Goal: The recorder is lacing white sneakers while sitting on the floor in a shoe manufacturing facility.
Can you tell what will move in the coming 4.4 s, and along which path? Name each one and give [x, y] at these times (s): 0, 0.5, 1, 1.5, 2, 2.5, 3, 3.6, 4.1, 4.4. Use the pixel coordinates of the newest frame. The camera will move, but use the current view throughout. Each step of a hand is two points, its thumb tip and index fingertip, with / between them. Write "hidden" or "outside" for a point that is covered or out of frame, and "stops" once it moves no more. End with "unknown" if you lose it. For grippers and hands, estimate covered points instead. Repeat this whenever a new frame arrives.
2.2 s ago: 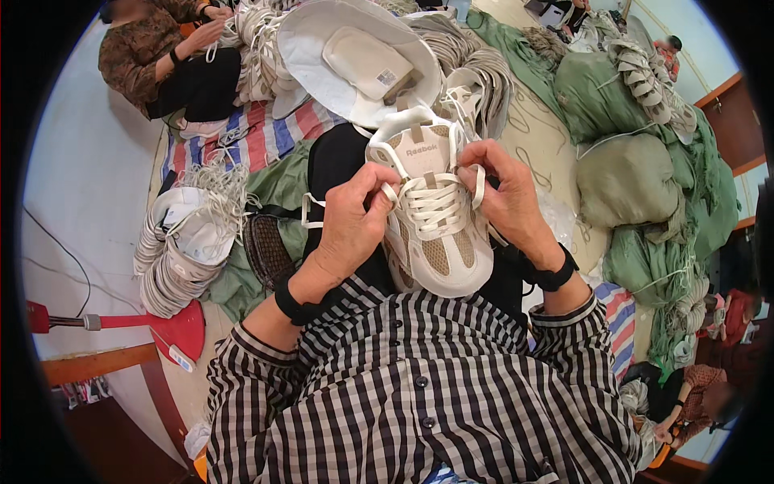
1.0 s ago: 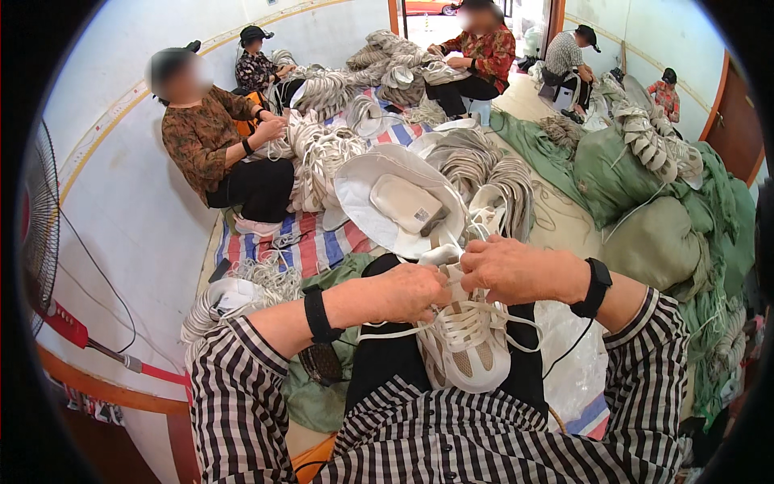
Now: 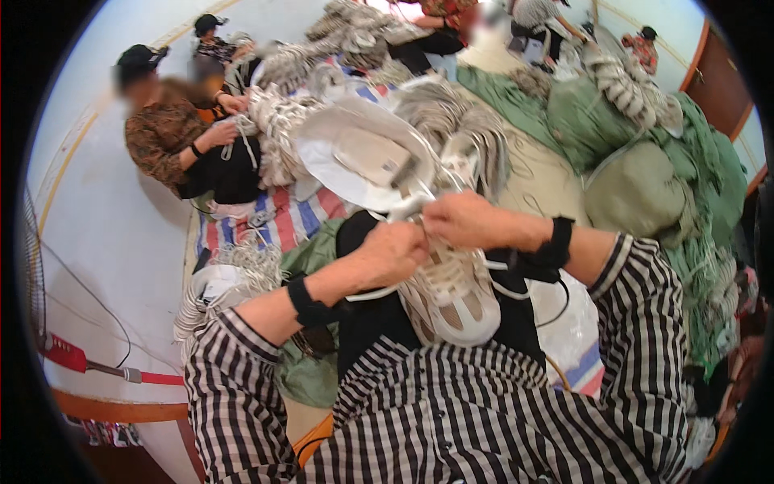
white flat shoelace: [443, 266] [452, 260] [447, 261] [441, 255] [442, 252] [435, 254] [426, 255] [430, 259] [433, 248] [437, 251]
left hand: [423, 255]/[422, 254] [480, 454]/[511, 439] [462, 103]/[464, 86] [392, 273]/[390, 259] [377, 267]/[381, 268] [297, 288]/[303, 291] [207, 306]/[211, 304] [407, 292]/[401, 282] [402, 277]/[396, 281] [402, 294]/[397, 292]
right hand: [430, 228]/[434, 227] [307, 361]/[311, 349] [481, 258]/[474, 245] [496, 263]/[497, 259] [511, 194]/[500, 194] [488, 224]/[480, 226] [457, 250]/[463, 247] [450, 252]/[450, 243] [459, 204]/[462, 206] [530, 175]/[525, 175]

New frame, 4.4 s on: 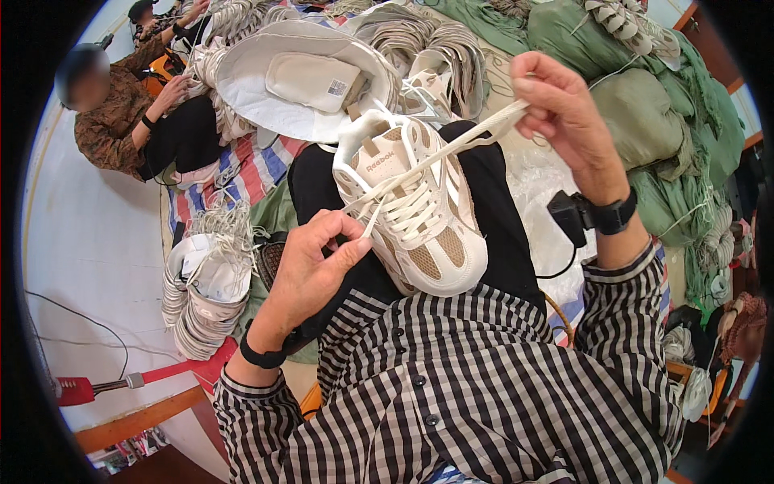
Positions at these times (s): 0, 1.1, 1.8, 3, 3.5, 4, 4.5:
left hand: [365, 242]/[359, 239] [331, 230]/[330, 212] [271, 254]/[271, 239] [287, 245]/[292, 220] [343, 225]/[345, 203] [296, 224]/[301, 209] [227, 269]/[227, 266]
right hand: [516, 80]/[510, 80] [520, 80]/[515, 76] [510, 86]/[488, 65] [446, 223]/[440, 211] [475, 187]/[465, 164] [504, 110]/[498, 100] [565, 100]/[558, 96]

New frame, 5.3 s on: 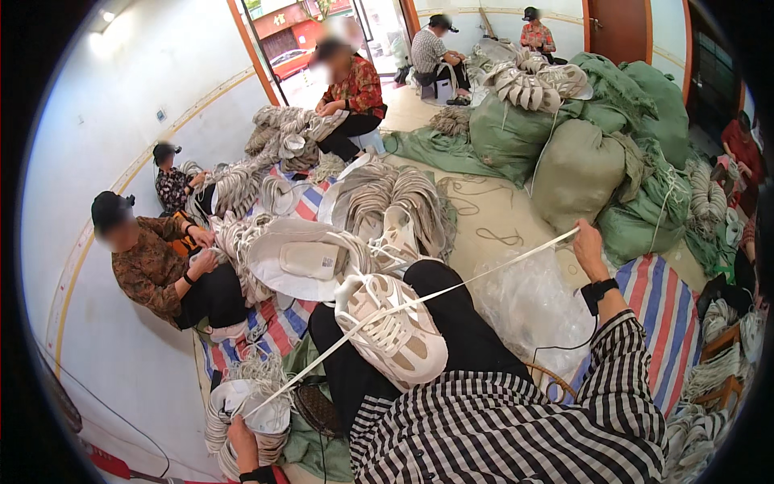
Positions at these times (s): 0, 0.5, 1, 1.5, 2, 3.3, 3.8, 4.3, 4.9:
white flat shoelace: [380, 315] [384, 321] [377, 320] [380, 319] [379, 319] [379, 320] [378, 321] [383, 322] [382, 334]
left hand: [241, 422]/[243, 423] [246, 416]/[244, 412] [333, 324]/[336, 320] [352, 335]/[354, 330] [355, 335]/[356, 330] [355, 328]/[358, 309] [336, 326]/[335, 306] [354, 339]/[357, 326] [359, 324]/[355, 320]
right hand: [580, 229]/[576, 226] [526, 249]/[524, 242] [396, 294]/[397, 291] [392, 296]/[394, 290] [397, 295]/[396, 290] [390, 296]/[391, 291] [386, 278]/[373, 269] [395, 301]/[382, 299] [374, 313]/[371, 309]

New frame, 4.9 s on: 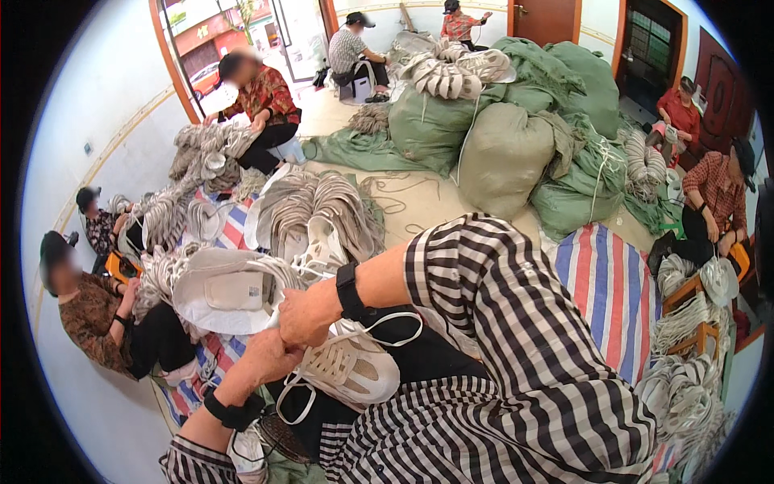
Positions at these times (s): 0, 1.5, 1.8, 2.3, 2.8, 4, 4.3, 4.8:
white flat shoelace: [324, 357] [308, 350] [318, 345] [316, 340] [307, 340] [307, 344] [307, 343] [315, 342]
left hand: [298, 350]/[294, 347] [278, 357]/[274, 346] [295, 351]/[291, 346] [278, 378]/[278, 367] [272, 390]/[271, 384] [266, 403]/[269, 403] [258, 399]/[262, 402] [234, 426]/[238, 428]
right hand: [311, 336]/[307, 333] [374, 372]/[358, 367] [349, 270]/[337, 260] [370, 325]/[362, 314] [333, 291]/[328, 287] [314, 300]/[318, 304] [321, 305]/[330, 313] [310, 326]/[325, 327]

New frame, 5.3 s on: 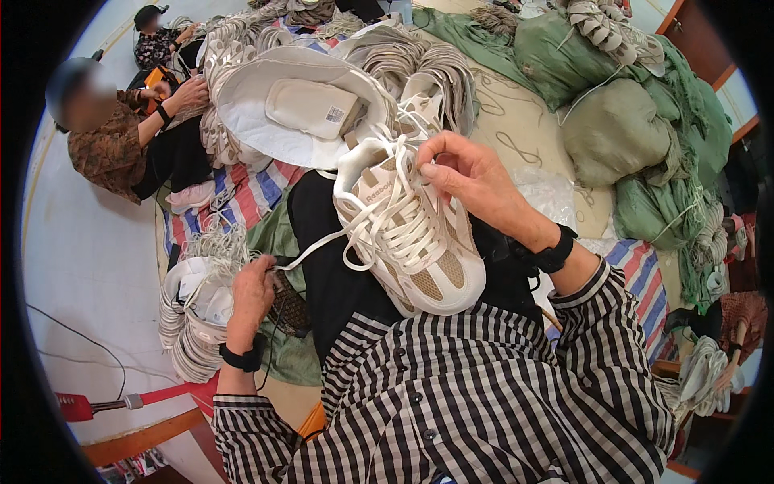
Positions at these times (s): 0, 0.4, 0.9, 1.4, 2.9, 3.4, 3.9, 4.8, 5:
left hand: [266, 265]/[266, 261] [372, 237]/[366, 215] [374, 221]/[374, 208] [377, 226]/[372, 206] [374, 219]/[365, 211] [370, 254]/[360, 263] [376, 242]/[373, 212] [351, 217]/[347, 204] [348, 216]/[347, 211]
right hand: [423, 172]/[420, 169] [400, 185]/[400, 178] [394, 190]/[396, 182] [394, 162]/[392, 155] [438, 130]/[442, 125] [476, 85]/[474, 84] [533, 43]/[539, 43] [421, 233]/[424, 216] [426, 219]/[427, 211]

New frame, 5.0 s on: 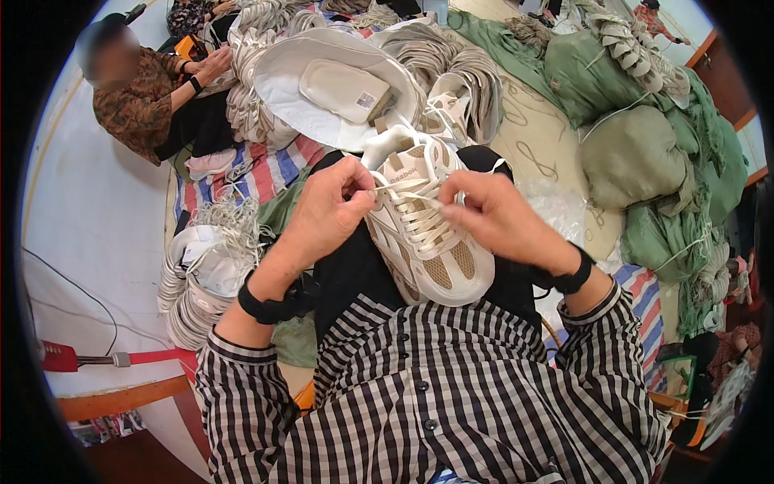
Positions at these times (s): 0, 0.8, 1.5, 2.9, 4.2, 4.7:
left hand: [369, 198]/[369, 193] [349, 213]/[357, 198] [317, 217]/[318, 221] [224, 270]/[223, 271] [256, 284]/[254, 280] [282, 240]/[275, 243]
right hand: [445, 210]/[446, 202] [473, 153]/[476, 156] [508, 112]/[500, 97] [610, 159]/[601, 155] [451, 167]/[445, 155] [443, 166]/[453, 166]

